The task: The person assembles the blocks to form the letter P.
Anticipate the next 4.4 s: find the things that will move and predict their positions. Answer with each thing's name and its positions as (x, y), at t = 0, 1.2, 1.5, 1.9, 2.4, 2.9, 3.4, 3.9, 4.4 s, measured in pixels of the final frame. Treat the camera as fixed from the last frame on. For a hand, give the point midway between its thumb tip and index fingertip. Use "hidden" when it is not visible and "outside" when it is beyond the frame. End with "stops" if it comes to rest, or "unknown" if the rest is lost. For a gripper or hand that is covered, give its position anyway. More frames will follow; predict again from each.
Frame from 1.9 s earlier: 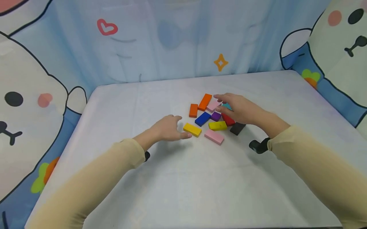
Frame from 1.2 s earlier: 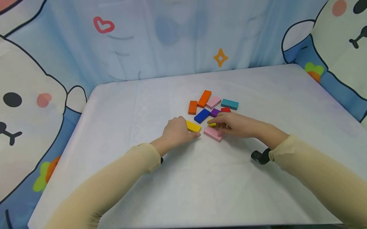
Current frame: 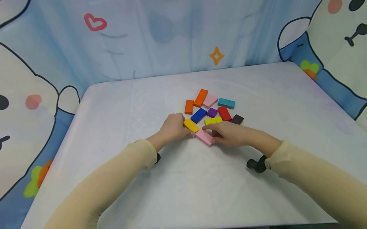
yellow block: (191, 125) (180, 129) (170, 132) (154, 138) (138, 142) (131, 143) stops
pink block: (205, 137) (187, 145) (175, 149) (157, 154) (139, 159) (129, 161) stops
left hand: (200, 128) (189, 131) (179, 133) (162, 138) (148, 142) (141, 142) stops
right hand: (216, 136) (199, 142) (187, 145) (169, 151) (151, 156) (141, 157) (140, 159) (141, 158) (156, 148)

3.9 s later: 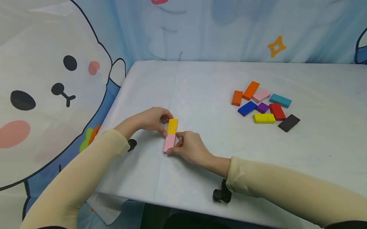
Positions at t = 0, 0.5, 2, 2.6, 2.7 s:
left hand: (180, 126) (181, 125) (181, 134) stops
right hand: (182, 142) (198, 136) (262, 89) stops

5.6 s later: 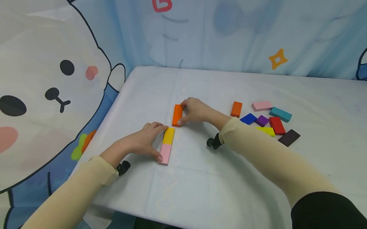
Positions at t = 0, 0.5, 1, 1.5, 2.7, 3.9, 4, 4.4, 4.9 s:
left hand: (177, 142) (177, 142) (177, 142) (177, 142) (177, 141) (179, 130) stops

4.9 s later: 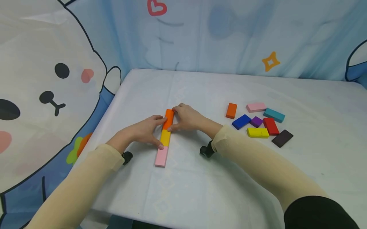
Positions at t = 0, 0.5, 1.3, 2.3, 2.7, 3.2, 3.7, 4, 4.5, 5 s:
short orange block: (231, 111) (231, 111) (231, 111) (232, 111) (223, 110) (203, 107) (192, 105) (188, 105) (186, 104) (175, 103)
right hand: (181, 119) (194, 116) (241, 109) (243, 110) (234, 109) (215, 106) (204, 105) (201, 104) (198, 103) (187, 102)

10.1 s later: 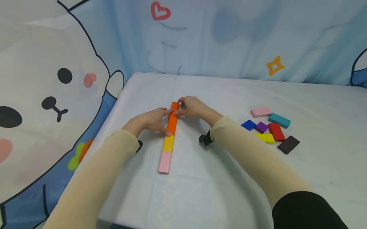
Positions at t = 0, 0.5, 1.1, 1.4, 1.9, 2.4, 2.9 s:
pink block: (261, 112) (261, 112) (260, 112) (259, 112) (256, 111) (257, 109) (249, 108)
right hand: (187, 109) (212, 109) (258, 107) (271, 111) (268, 114) (271, 114) (262, 109)

